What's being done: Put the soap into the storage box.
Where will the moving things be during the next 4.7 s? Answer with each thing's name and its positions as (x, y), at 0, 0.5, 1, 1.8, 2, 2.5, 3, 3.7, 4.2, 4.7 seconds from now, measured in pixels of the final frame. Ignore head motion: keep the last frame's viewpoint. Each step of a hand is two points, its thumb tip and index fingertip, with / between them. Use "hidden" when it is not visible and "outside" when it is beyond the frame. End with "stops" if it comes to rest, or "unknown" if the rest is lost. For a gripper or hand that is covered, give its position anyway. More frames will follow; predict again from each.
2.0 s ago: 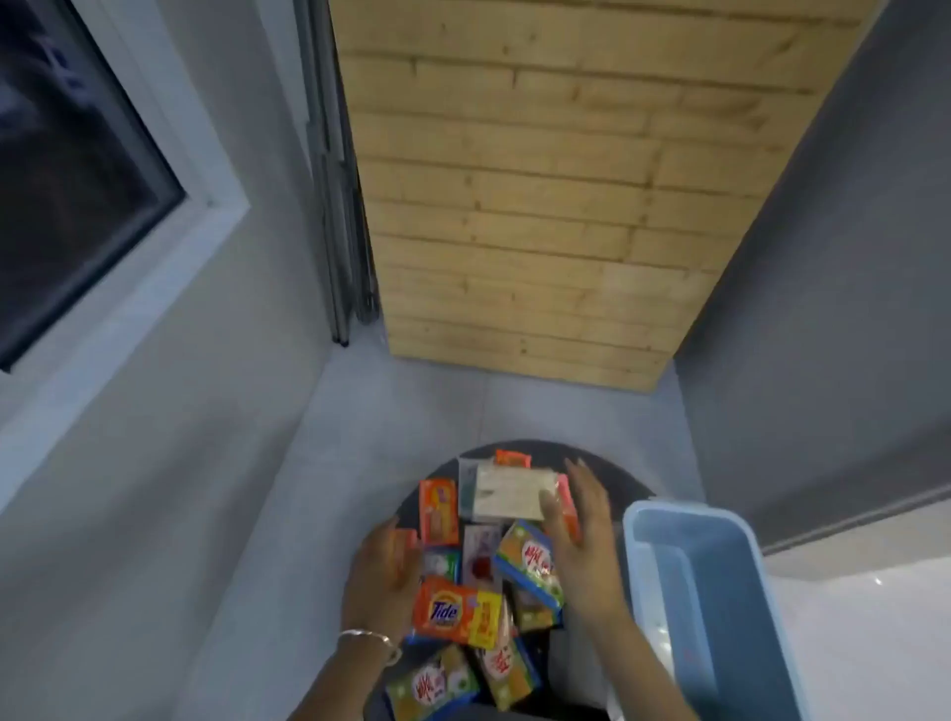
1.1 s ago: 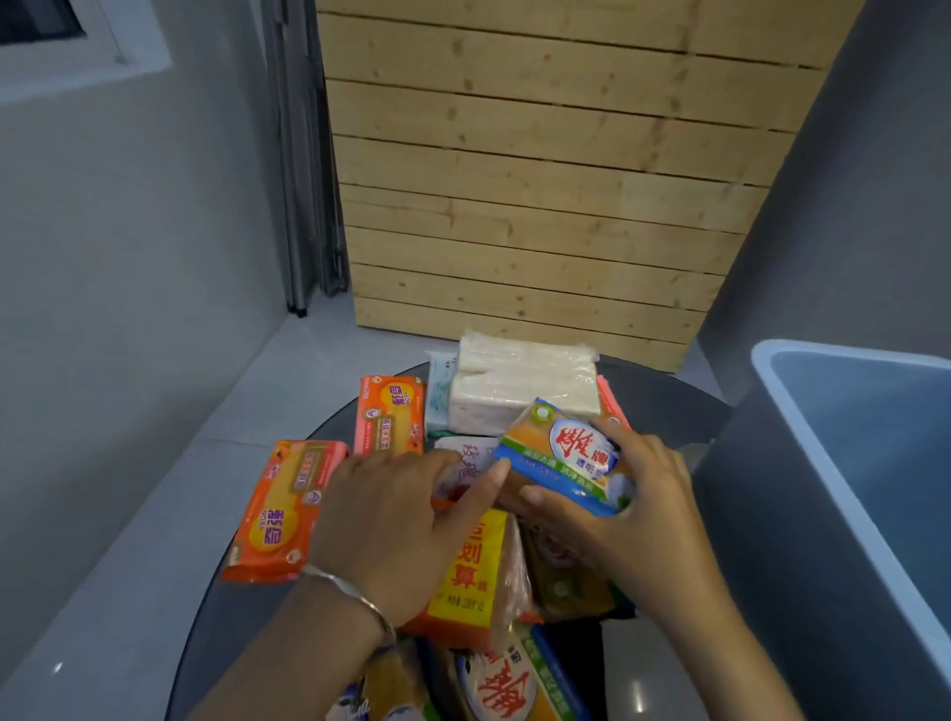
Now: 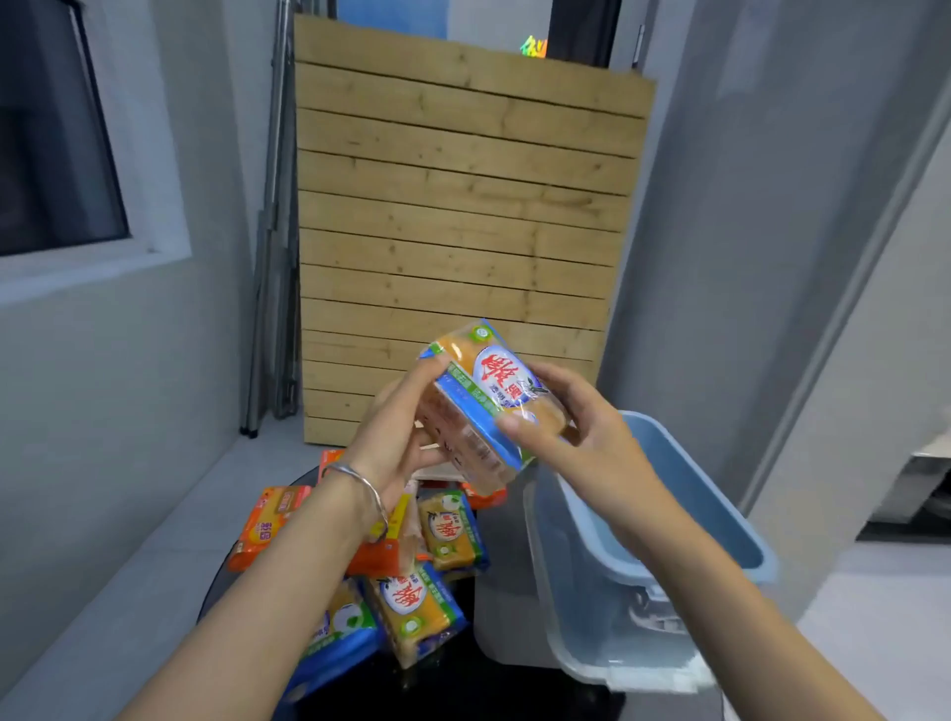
thick yellow soap pack with blue-green wrapper: (487, 404) (617, 406) (593, 476) (577, 501) (581, 499) stops
orange Tide soap pack: (379, 538) (379, 538) (379, 538) (379, 538) (379, 538) (379, 538) (349, 528) (474, 385) (634, 439) (633, 485)
left hand: (455, 361)/(476, 379) (602, 347)/(601, 367) (561, 440)/(554, 417) (553, 448)/(544, 420) (554, 445)/(545, 419) (368, 484)/(357, 464) (335, 525)/(331, 517) (470, 361)/(457, 363) (611, 409)/(609, 422) (622, 448)/(642, 466)
right hand: (496, 425)/(514, 368) (612, 407)/(583, 419) (581, 460)/(572, 482) (563, 473)/(547, 494) (563, 462)/(549, 489) (507, 430)/(486, 440) (375, 501)/(382, 512) (582, 362)/(545, 367) (660, 397)/(625, 422) (636, 423)/(609, 451)

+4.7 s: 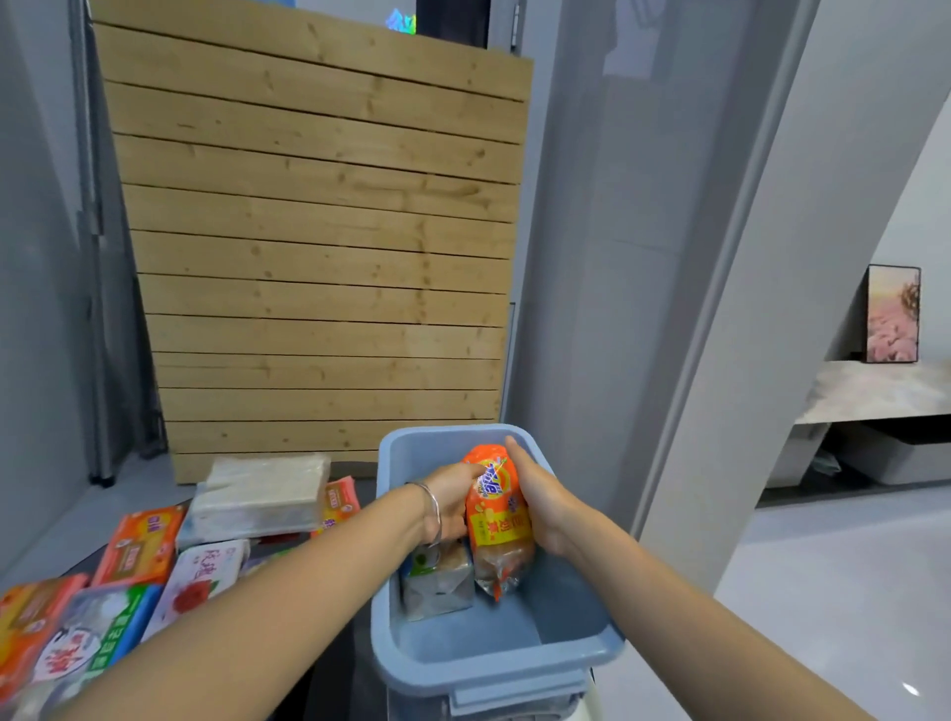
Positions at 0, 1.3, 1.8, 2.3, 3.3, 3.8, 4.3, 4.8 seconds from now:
orange Tide soap pack: (498, 516) (483, 553) stops
yellow soap bar with blue-green wrapper: (275, 597) (275, 597) (275, 597) (273, 602) (215, 664) (442, 464) (443, 616) (447, 636)
left hand: (491, 469)/(515, 487) (313, 526)/(320, 495) outside/(63, 695) outside outside/(160, 652) (331, 541)/(337, 493) (402, 548)/(401, 490) (399, 547)/(405, 491)
right hand: (502, 439)/(475, 475) (419, 499)/(416, 451) (143, 689)/(205, 597) (239, 619)/(304, 610) (219, 663)/(256, 626) (442, 447)/(442, 463) (442, 600)/(436, 609) (458, 602)/(456, 627)

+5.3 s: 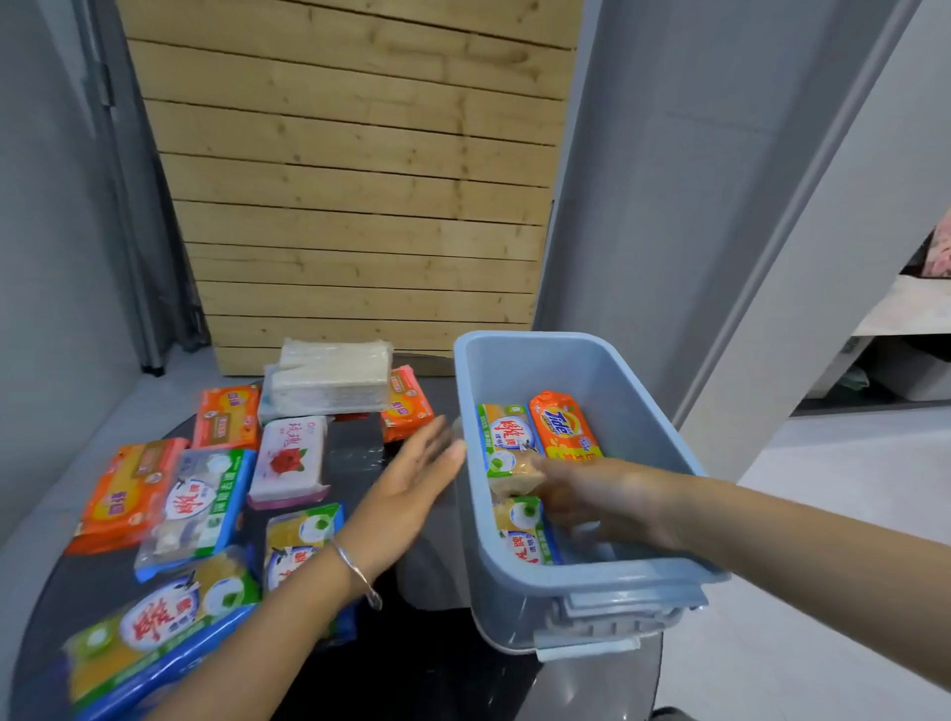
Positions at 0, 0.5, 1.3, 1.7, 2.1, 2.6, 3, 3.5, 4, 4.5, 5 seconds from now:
yellow soap bar with blue-green wrapper: (303, 553) (303, 553) (383, 408) (587, 416) (597, 525) (593, 537) (595, 538) (579, 520) stops
yellow soap bar with blue-green wrapper: (161, 627) (161, 627) (161, 627) (161, 627) (161, 627) (161, 627) (161, 627) (161, 627) (220, 593) (281, 469) (249, 506)
white soap bar with blue-green wrapper: (195, 507) (195, 507) (195, 507) (195, 507) (195, 507) (195, 507) (195, 507) (195, 507) (195, 507) (202, 510) (205, 489)
left hand: (462, 453)/(462, 413) (252, 547)/(256, 529) (375, 402)/(359, 326) (556, 398)/(530, 335) (491, 413)/(441, 368) (483, 413)/(448, 365) (485, 412)/(471, 366) (323, 488)/(330, 481) (184, 686)/(192, 579) (171, 475)/(176, 510) (163, 494)/(198, 519)
right hand: (525, 460)/(518, 496) (306, 497)/(307, 513) (398, 349)/(420, 298) (602, 370)/(565, 329) (577, 500)/(568, 475) (575, 507)/(573, 489) (574, 494)/(560, 497) (505, 406)/(497, 423) (253, 473)/(270, 478) (262, 447)/(262, 466) (245, 479)/(225, 496)

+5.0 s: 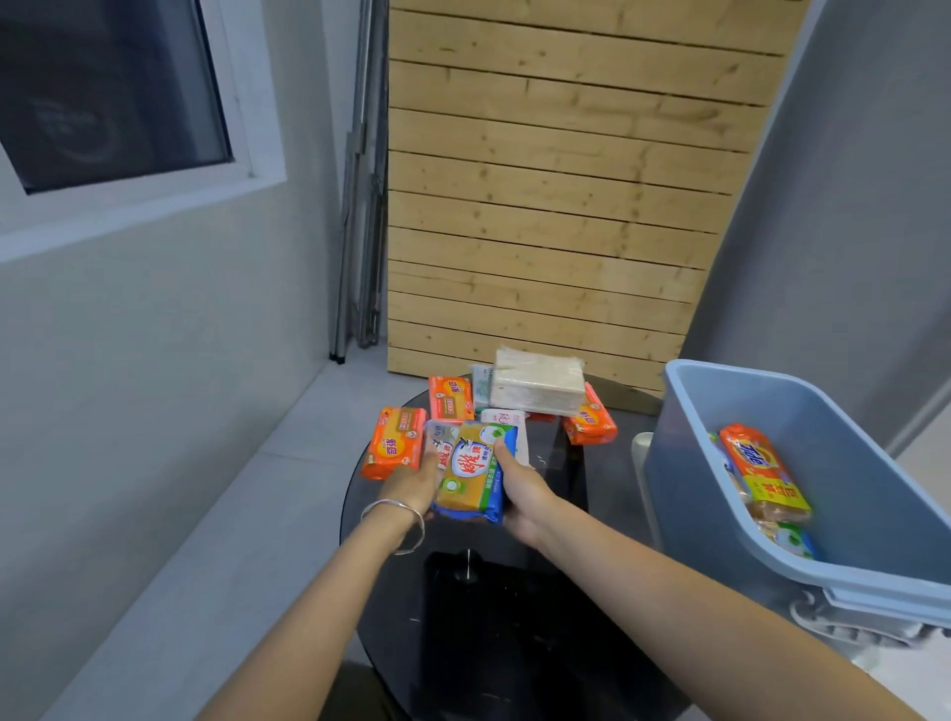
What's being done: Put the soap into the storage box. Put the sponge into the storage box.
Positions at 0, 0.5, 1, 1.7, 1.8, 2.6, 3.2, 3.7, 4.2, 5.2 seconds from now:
yellow soap bar with blue-green wrapper: (474, 470) (526, 437) (778, 427) (732, 529) (734, 529) (743, 523) stops
white soap bar with blue-green wrapper: (440, 450) (464, 443) (613, 414) (633, 418) (642, 409) (835, 522) (793, 540) (801, 542) stops
large cream block in clear wrap: (538, 381) (538, 381) (538, 381) (538, 381) (538, 381) (538, 381) (538, 381) (538, 381) (536, 377) (769, 346)
left hand: (431, 445)/(444, 470) (482, 426)/(491, 439) (621, 399)/(627, 405) (640, 400)/(643, 400) (651, 392)/(657, 393) (837, 496)/(822, 488) (773, 536)/(763, 483) (631, 381)/(622, 356) (525, 396)/(515, 340) (750, 367)/(728, 304)
right hand: (490, 445)/(472, 456) (553, 398)/(530, 416) (794, 389)/(784, 380) (734, 523)/(722, 523) (738, 515)/(731, 526) (883, 383)/(828, 397) (844, 395)/(819, 402) (728, 378)/(722, 353) (571, 398)/(557, 349) (800, 376)/(762, 312)

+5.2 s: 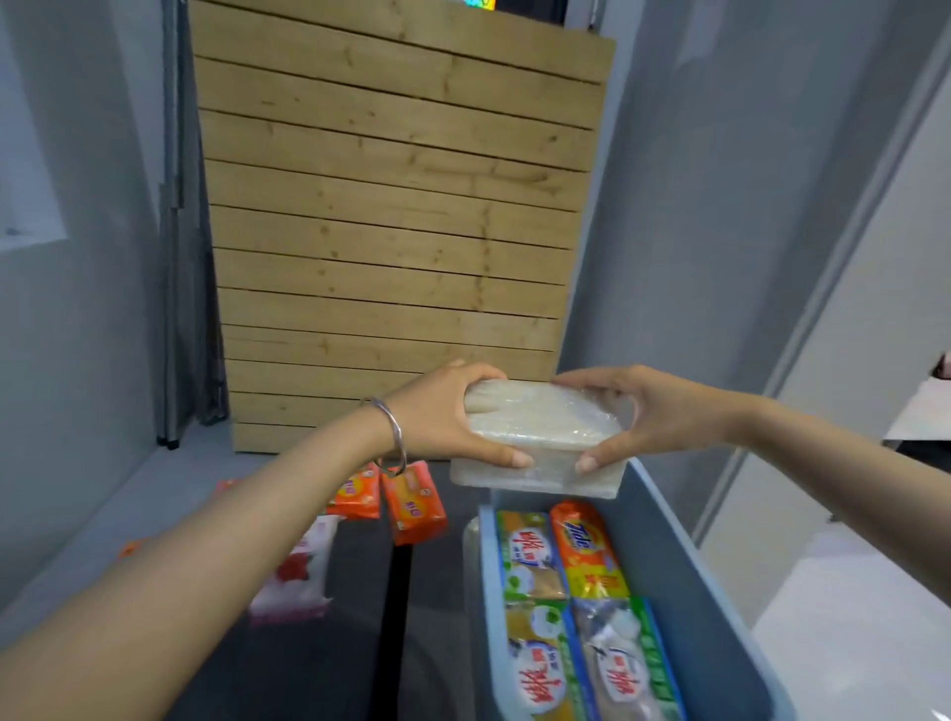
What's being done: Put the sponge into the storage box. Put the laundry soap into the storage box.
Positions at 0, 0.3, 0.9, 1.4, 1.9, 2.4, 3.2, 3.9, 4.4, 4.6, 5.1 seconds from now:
large cream block in clear wrap: (541, 436) (582, 473) (562, 518) stops
orange wrapped soap bar: (415, 501) (415, 501) (415, 501) (415, 501) (415, 501) (404, 502) (372, 442) (539, 606) (547, 640) stops
orange wrapped soap bar: (231, 521) (231, 521) (231, 521) (231, 521) (231, 521) (236, 522) (242, 455) (341, 484) (449, 495) (556, 513) (622, 600)
left hand: (526, 462)/(513, 381) (567, 509)/(552, 429) (547, 544)/(530, 470) (426, 472)/(414, 451) (250, 513)/(228, 494) (250, 485)/(222, 518) (248, 442)/(229, 428) (341, 464)/(326, 447) (450, 472)/(424, 439) (555, 490)/(510, 423) (576, 544)/(567, 541)
right hand: (572, 471)/(538, 393) (608, 512)/(582, 426) (584, 545)/(562, 468) (545, 478)/(534, 433) (344, 446)/(373, 440) (366, 489)/(427, 488) (375, 409)/(401, 411) (537, 545)/(544, 562) (558, 534)/(542, 531) (601, 427)/(573, 427) (596, 504)/(587, 530)

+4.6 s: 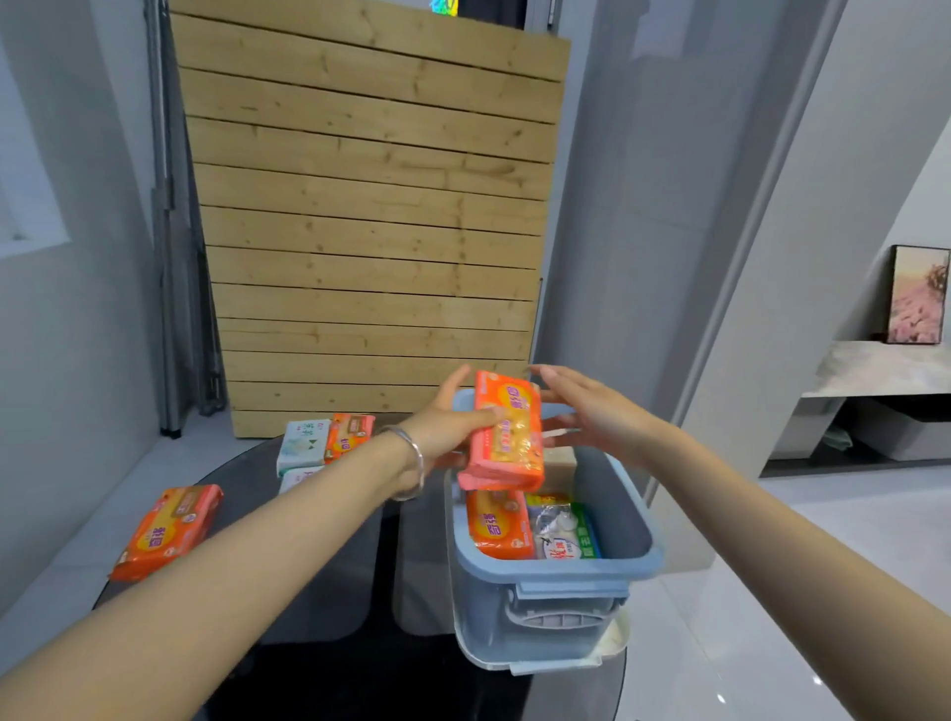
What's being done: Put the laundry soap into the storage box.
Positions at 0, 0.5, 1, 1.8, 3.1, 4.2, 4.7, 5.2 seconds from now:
orange wrapped soap bar: (505, 431) (564, 503) (563, 515) (569, 541) stops
white and pink rose soap bar: (297, 479) (297, 479) (297, 479) (297, 479) (359, 397) (509, 485) stops
left hand: (503, 414)/(472, 371) (528, 464)/(523, 466) (520, 499)/(501, 471) (467, 449)/(475, 437) (375, 374)/(348, 377) (497, 480)/(493, 457) (474, 447)/(471, 422) (243, 500)/(182, 476)
right hand: (539, 367)/(522, 373) (542, 433)/(539, 457) (549, 446)/(560, 476) (538, 436)/(527, 444) (364, 414)/(360, 417) (531, 485)/(522, 454) (523, 455)/(515, 432) (389, 438)/(389, 419)

